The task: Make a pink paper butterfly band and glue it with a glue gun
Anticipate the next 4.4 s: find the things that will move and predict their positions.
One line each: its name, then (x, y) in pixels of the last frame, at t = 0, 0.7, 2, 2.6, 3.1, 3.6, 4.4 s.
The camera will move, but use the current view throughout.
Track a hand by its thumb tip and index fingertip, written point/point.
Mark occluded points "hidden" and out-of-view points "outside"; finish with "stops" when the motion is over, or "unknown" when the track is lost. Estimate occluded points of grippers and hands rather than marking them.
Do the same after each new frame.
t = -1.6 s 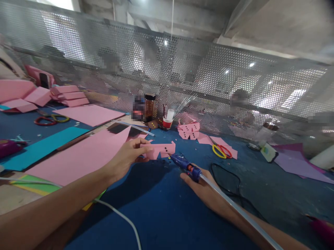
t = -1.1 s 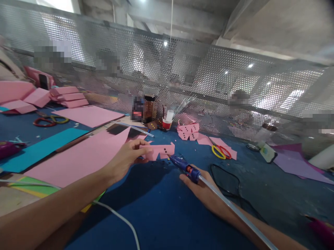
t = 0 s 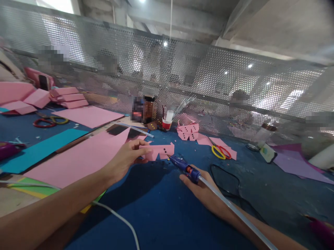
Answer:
pink paper butterfly cutout with black dots: (159, 151) (156, 147) (142, 139) stops
blue hot glue gun: (185, 168) (191, 163) (187, 147) (186, 147) (186, 147) (186, 147) (187, 145)
left hand: (153, 149)/(150, 150) (151, 145)/(148, 146) (136, 139)/(135, 140) stops
right hand: (183, 177)/(185, 178) (183, 171)/(183, 175) (183, 152)/(185, 156) stops

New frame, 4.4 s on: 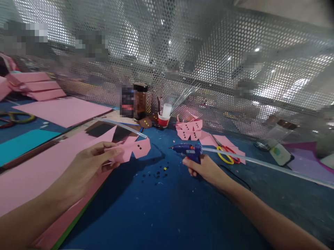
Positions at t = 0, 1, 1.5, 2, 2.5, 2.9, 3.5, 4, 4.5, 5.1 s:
pink paper butterfly cutout with black dots: (132, 149) (162, 171) (159, 174) (160, 176) (161, 179) stops
blue hot glue gun: (189, 151) (211, 201) (206, 210) (204, 209) (202, 207) (201, 206) (203, 208) (201, 212) (202, 209) (202, 206)
left hand: (122, 150)/(121, 149) (153, 172)/(148, 169) (150, 173)/(147, 171) (153, 175)/(148, 173) (153, 178)/(147, 178) stops
right hand: (184, 160)/(186, 165) (201, 215)/(197, 211) (199, 227)/(198, 220) (200, 227)/(199, 220) (198, 224)/(198, 219) (197, 221)/(197, 218) (199, 224)/(198, 220) (196, 227)/(197, 225) (198, 224)/(197, 220) (198, 222)/(197, 218)

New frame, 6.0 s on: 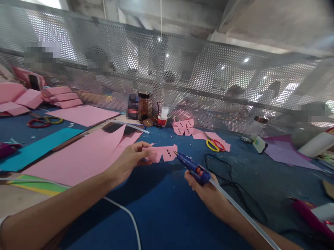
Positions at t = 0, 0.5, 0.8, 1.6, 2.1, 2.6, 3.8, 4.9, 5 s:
pink paper butterfly cutout with black dots: (162, 153) (165, 154) (167, 154) stops
blue hot glue gun: (194, 169) (186, 175) (183, 174) (178, 171) stops
left hand: (155, 150)/(153, 151) (157, 152)/(159, 150) (158, 154)/(160, 151) (158, 152)/(158, 151) stops
right hand: (187, 174)/(187, 177) (182, 184)/(184, 185) (178, 181)/(180, 182) (173, 178)/(176, 180) (175, 178)/(181, 182) (175, 177)/(182, 182) stops

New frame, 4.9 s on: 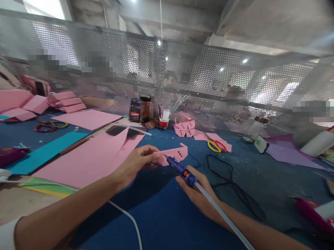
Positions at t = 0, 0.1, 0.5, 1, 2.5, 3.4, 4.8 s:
pink paper butterfly cutout with black dots: (171, 155) (171, 155) (172, 154) (164, 145) (146, 134) (147, 135) (148, 136)
blue hot glue gun: (182, 172) (182, 171) (184, 170) (186, 167) (184, 154) stops
left hand: (162, 153)/(160, 154) (162, 154)/(160, 154) (162, 154)/(160, 154) (155, 147)/(153, 146) (138, 137)/(137, 138) stops
right hand: (179, 178)/(187, 183) (178, 178)/(186, 183) (179, 177)/(184, 180) (179, 173)/(180, 177) (182, 159)/(180, 157) (181, 160)/(180, 156) (182, 162)/(180, 158)

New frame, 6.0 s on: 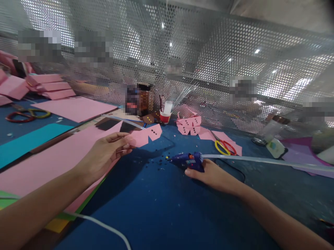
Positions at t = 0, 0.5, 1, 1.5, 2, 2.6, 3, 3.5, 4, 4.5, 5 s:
pink paper butterfly cutout with black dots: (145, 136) (151, 141) (160, 154) (163, 157) (163, 159) (164, 159) (164, 159) (164, 159) (162, 155) stops
blue hot glue gun: (190, 161) (191, 161) (183, 175) (177, 179) stops
left hand: (133, 139)/(132, 137) (139, 142)/(139, 142) (147, 152)/(147, 154) (150, 155)/(150, 158) (151, 157)/(150, 159) (151, 157)/(151, 159) (151, 158)/(151, 159) (151, 158)/(151, 159) (148, 154)/(149, 156) stops
right hand: (187, 171)/(185, 165) (183, 172)/(183, 171) (178, 184)/(183, 185) (181, 187)/(177, 184) (180, 187)/(177, 183) (180, 186)/(177, 182) (180, 186)/(177, 183) (181, 187)/(177, 183) (177, 185)/(179, 184) (176, 185)/(181, 185) (176, 186)/(182, 187)

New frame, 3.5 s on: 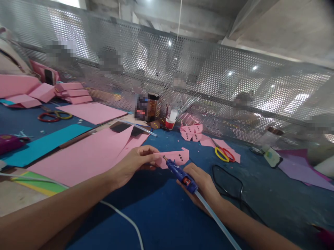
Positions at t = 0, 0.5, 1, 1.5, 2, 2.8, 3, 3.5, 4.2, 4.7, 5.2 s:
right hand: (185, 183)/(182, 179) (181, 181)/(183, 181) (181, 181)/(185, 182) (181, 182)/(186, 184) (180, 181)/(186, 184) (181, 181)/(186, 184) (181, 181)/(187, 184) (180, 181)/(187, 184) (181, 181)/(187, 185) stops

